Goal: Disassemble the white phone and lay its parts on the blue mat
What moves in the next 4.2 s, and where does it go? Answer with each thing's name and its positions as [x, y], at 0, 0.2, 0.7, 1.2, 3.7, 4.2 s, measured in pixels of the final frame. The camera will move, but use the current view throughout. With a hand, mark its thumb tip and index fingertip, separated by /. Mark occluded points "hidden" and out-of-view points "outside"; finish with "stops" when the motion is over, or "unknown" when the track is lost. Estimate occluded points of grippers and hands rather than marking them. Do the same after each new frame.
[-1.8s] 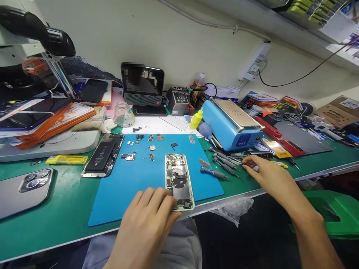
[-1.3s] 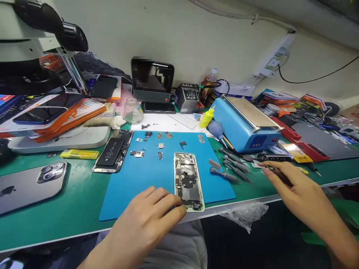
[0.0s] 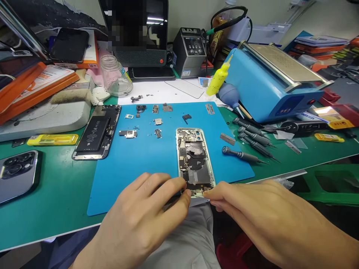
metal tweezers: [203, 194] [202, 194] [201, 194] [201, 193] hidden [334, 148]
gray precision screwdriver: [259, 148] [259, 148] [259, 148] [259, 148] [286, 143] [272, 133]
left hand: [182, 200]/[188, 196] [182, 201]/[189, 195] [181, 200]/[189, 195] [179, 197]/[190, 192] [165, 172]/[155, 151] [207, 185]/[205, 150]
right hand: [222, 195]/[217, 205] [233, 200]/[214, 207] [227, 202]/[208, 205] [222, 203]/[205, 199] [293, 137]/[283, 134] [281, 122]/[272, 126]

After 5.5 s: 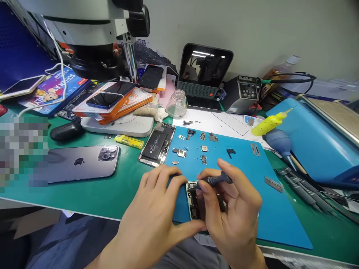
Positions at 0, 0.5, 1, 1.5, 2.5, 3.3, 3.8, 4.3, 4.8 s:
white phone chassis: [209, 202] [208, 203] [212, 199] [214, 200] [215, 201] [214, 202] [219, 201] stops
gray precision screwdriver with ringed grip: [214, 181] [203, 183] [202, 182] [205, 182] [221, 183] [217, 191] [206, 193] [201, 200] [203, 197]
left hand: [198, 215]/[188, 184] [203, 223]/[187, 184] [204, 225]/[187, 186] [202, 219]/[187, 185] [185, 193]/[187, 188] [180, 188]/[183, 193] [179, 189]/[183, 194] [177, 190]/[183, 193] [171, 185]/[173, 196]
right hand: [200, 185]/[216, 163] [199, 188]/[198, 167] [194, 186]/[194, 167] [204, 188]/[200, 166] [211, 184]/[228, 160] [206, 191]/[214, 170] [197, 192]/[198, 178] [196, 200]/[192, 191] [210, 205]/[207, 186]

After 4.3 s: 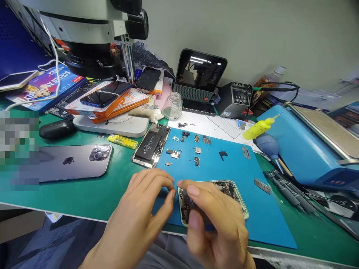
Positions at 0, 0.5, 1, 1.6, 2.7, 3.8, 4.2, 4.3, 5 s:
gray precision screwdriver with ringed grip: [192, 200] [196, 198] hidden hidden [209, 191] [200, 211] hidden hidden hidden
left hand: [170, 190]/[175, 193] [163, 185]/[165, 196] [201, 159]/[197, 162] [208, 155]/[208, 162] [179, 194]/[179, 198] [173, 169]/[169, 175] [206, 160]/[204, 161] [212, 159]/[211, 160] [214, 161]/[212, 163]
right hand: [187, 200]/[183, 189] [200, 204]/[197, 184] [194, 209]/[192, 187] [190, 207]/[194, 186] [201, 197]/[218, 173] [200, 210]/[193, 196] [194, 210]/[186, 199] [191, 214]/[186, 204] [198, 224]/[190, 205]

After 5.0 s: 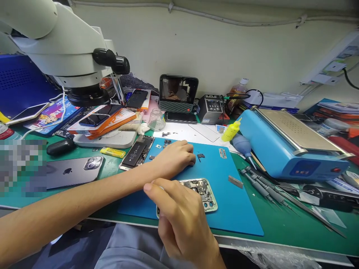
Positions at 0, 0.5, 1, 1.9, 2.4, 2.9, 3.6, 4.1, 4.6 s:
gray precision screwdriver with ringed grip: hidden hidden [160, 190] [176, 187] [173, 195] [170, 201] [166, 210] [172, 205] hidden
left hand: [192, 162]/[191, 164] [178, 149]/[179, 151] [153, 190]/[156, 191] [150, 189]/[148, 195] [149, 182]/[143, 198] [169, 162]/[168, 164] [194, 161]/[192, 166] [195, 159]/[194, 163] [165, 163]/[166, 165]
right hand: [159, 206]/[145, 186] [161, 203]/[148, 182] [165, 195]/[154, 171] [177, 189]/[182, 167] [169, 201]/[166, 178] [157, 212]/[149, 204] [158, 222]/[149, 211] [166, 224]/[152, 207] [173, 214]/[158, 196]

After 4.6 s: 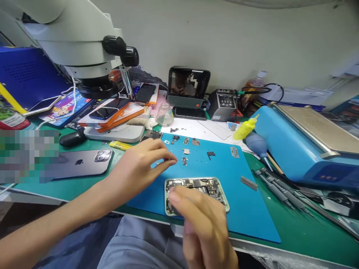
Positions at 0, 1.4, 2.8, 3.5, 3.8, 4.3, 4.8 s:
white phone chassis: [196, 196] [196, 196] [185, 203] [186, 222] [188, 221] [193, 223] [202, 221]
gray precision screwdriver with ringed grip: hidden [282, 198] [254, 186] [241, 176] [241, 176] [244, 176] [253, 190]
left hand: [175, 160]/[176, 162] [212, 160]/[209, 165] [168, 224]/[174, 173] [172, 261]/[170, 212] [186, 262]/[175, 213] [191, 267]/[180, 220] outside/[196, 207]
right hand: [184, 214]/[170, 195] [296, 185]/[294, 172] [244, 176]/[247, 164] [235, 179]/[239, 168] [235, 179]/[240, 167] [237, 176]/[242, 167] [245, 188]/[250, 181]

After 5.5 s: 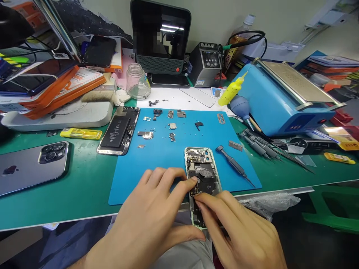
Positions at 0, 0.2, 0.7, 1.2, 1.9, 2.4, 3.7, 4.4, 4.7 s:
left hand: [205, 238]/[195, 181] [204, 237]/[196, 180] [201, 235]/[194, 181] [199, 231]/[194, 181] [198, 227]/[195, 181] [199, 226]/[195, 181] [199, 233]/[194, 180] [200, 229]/[195, 181] [201, 234]/[195, 181]
right hand: [210, 205]/[198, 198] [208, 212]/[194, 198] [206, 205]/[198, 199] [210, 215]/[200, 198] [217, 214]/[198, 205] [216, 207]/[198, 203] [209, 215]/[197, 196] [208, 204]/[197, 204] [211, 209]/[196, 205]

